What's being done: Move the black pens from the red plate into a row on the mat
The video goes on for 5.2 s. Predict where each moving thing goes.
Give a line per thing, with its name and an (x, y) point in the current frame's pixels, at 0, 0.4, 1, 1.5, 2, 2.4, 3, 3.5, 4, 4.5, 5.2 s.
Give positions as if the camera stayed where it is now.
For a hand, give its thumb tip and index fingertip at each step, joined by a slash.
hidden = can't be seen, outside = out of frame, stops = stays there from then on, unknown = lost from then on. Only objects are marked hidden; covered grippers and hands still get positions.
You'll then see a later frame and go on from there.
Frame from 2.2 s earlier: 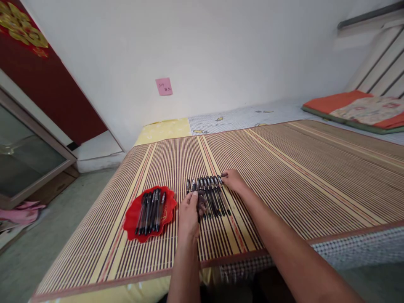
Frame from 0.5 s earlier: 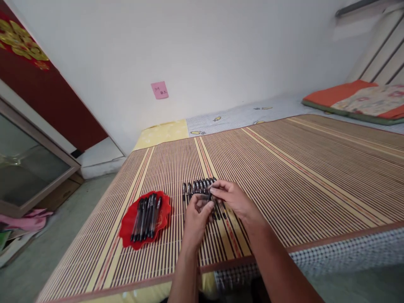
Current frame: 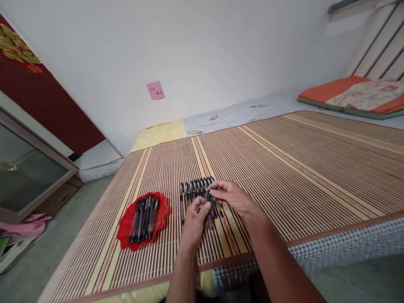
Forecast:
black capped gel pen: (208, 199) (213, 200) (215, 187) (211, 189) (211, 191) (214, 195) (226, 204) (223, 200) stops
black capped gel pen: (205, 208) (205, 223) (197, 211) (197, 212) (196, 214) (197, 212) (203, 204) hidden hidden hidden hidden
left hand: (212, 202)/(209, 207) (213, 204)/(215, 214) (205, 203)/(204, 205) (204, 204)/(204, 208) (206, 205)/(205, 208) (196, 196)/(203, 201) (206, 203)/(211, 198) (225, 216)/(231, 205) (227, 218)/(231, 207) (232, 222)/(237, 212) (228, 214)/(232, 205)
right hand: (209, 193)/(208, 191) (216, 184)/(215, 181) (223, 171)/(224, 169) (217, 174)/(214, 172) (214, 178)/(212, 177) (207, 180)/(209, 181) (221, 187)/(226, 192) (219, 188)/(220, 194) (222, 189)/(219, 188) (222, 190)/(216, 185) (226, 189)/(223, 183)

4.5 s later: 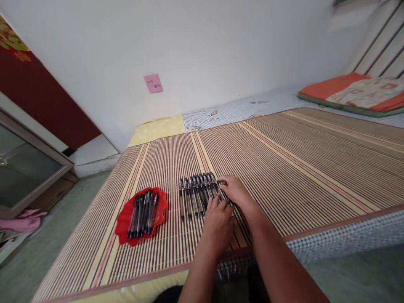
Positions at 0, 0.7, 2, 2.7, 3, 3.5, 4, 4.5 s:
black capped gel pen: hidden hidden (196, 192) (193, 193) (193, 193) (195, 195) (198, 191) (228, 187)
left hand: (232, 217)/(237, 207) (228, 209)/(232, 200) (195, 192)/(193, 191) (186, 192)/(182, 193) stops
right hand: (222, 185)/(216, 181) (226, 185)/(222, 179) (198, 195)/(202, 189) (199, 195)/(199, 195) (200, 197)/(201, 199) (200, 201)/(199, 201) (203, 194)/(202, 193) (226, 190)/(228, 193)

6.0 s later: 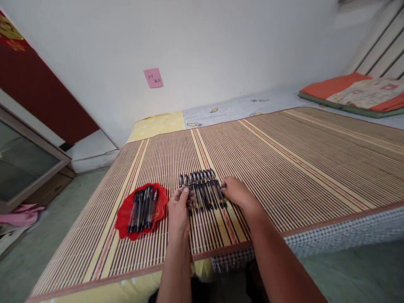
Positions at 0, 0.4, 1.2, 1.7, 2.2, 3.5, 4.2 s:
black capped gel pen: (153, 207) (153, 207) (153, 207) (153, 207) (152, 202) (247, 178) (216, 179)
black capped gel pen: hidden hidden hidden hidden (148, 203) (245, 181) (209, 196)
left hand: (190, 187)/(188, 190) (191, 187)/(189, 190) (200, 191)/(198, 198) (173, 192)/(171, 197) (155, 207)/(151, 209) (168, 185)/(199, 167) (206, 185)/(211, 188)
right hand: (224, 190)/(223, 191) (224, 189)/(223, 191) (226, 177)/(223, 180) (227, 172)/(225, 174) (227, 171)/(225, 174) (246, 155)/(236, 162) (217, 171)/(216, 171)

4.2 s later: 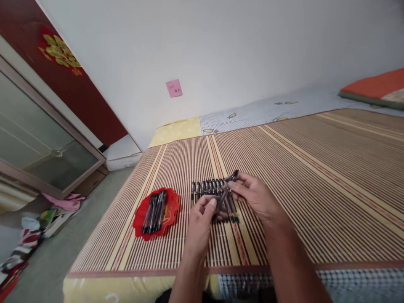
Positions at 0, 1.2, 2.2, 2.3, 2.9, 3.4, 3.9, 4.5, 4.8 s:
black capped gel pen: (225, 193) (246, 184) (236, 188) (236, 185) (244, 184) (237, 186) (236, 193) (235, 199) (233, 205)
black capped gel pen: (218, 208) (192, 200) (181, 199) (181, 200) (183, 199) (183, 200) (184, 200) (190, 201) (206, 198)
left hand: (216, 197)/(221, 200) (193, 195)/(191, 191) (181, 192)/(181, 193) (181, 192)/(181, 193) (182, 192)/(184, 191) (183, 192)/(184, 192) (184, 192)/(185, 192) (191, 193)/(190, 193) (210, 197)/(205, 192)
right hand: (227, 183)/(228, 183) (245, 186)/(242, 185) (236, 190)/(232, 183) (238, 188)/(235, 185) (248, 181)/(247, 182) (240, 182)/(239, 183) (234, 182)/(231, 178) (234, 180)/(231, 176) (224, 181)/(222, 180)

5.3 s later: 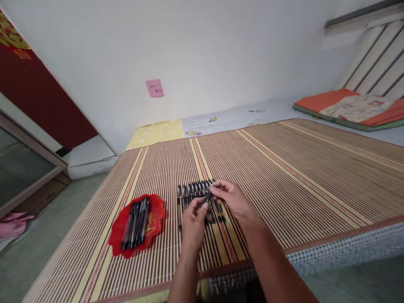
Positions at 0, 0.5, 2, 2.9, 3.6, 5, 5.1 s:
black capped gel pen: (208, 198) (207, 198) (218, 189) (207, 206) (224, 206) (224, 201) (224, 202)
left hand: (209, 203)/(209, 201) (208, 201)/(210, 210) (210, 204)/(205, 210) unknown
right hand: (209, 188)/(211, 190) (207, 193)/(208, 194) (228, 176)/(227, 173) (202, 197)/(205, 201) (222, 194)/(226, 200) (224, 195)/(219, 188) (224, 195)/(218, 189)

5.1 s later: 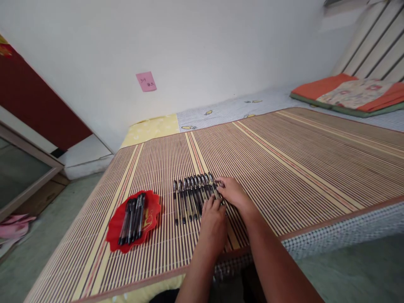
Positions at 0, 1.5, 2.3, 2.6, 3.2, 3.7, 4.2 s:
left hand: (224, 214)/(227, 206) (226, 217)/(229, 204) (228, 215)/(231, 204) (227, 213)/(230, 203) (218, 209)/(218, 198) (216, 210)/(215, 199) (215, 210)/(215, 200)

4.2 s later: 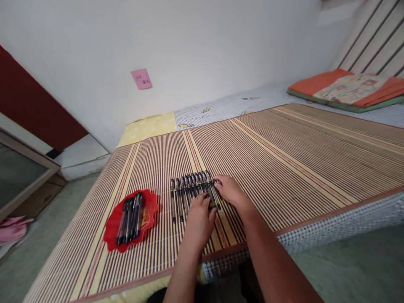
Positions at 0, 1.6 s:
black capped gel pen: (122, 223) (112, 222)
left hand: (212, 207)/(212, 198) (119, 218)/(116, 216)

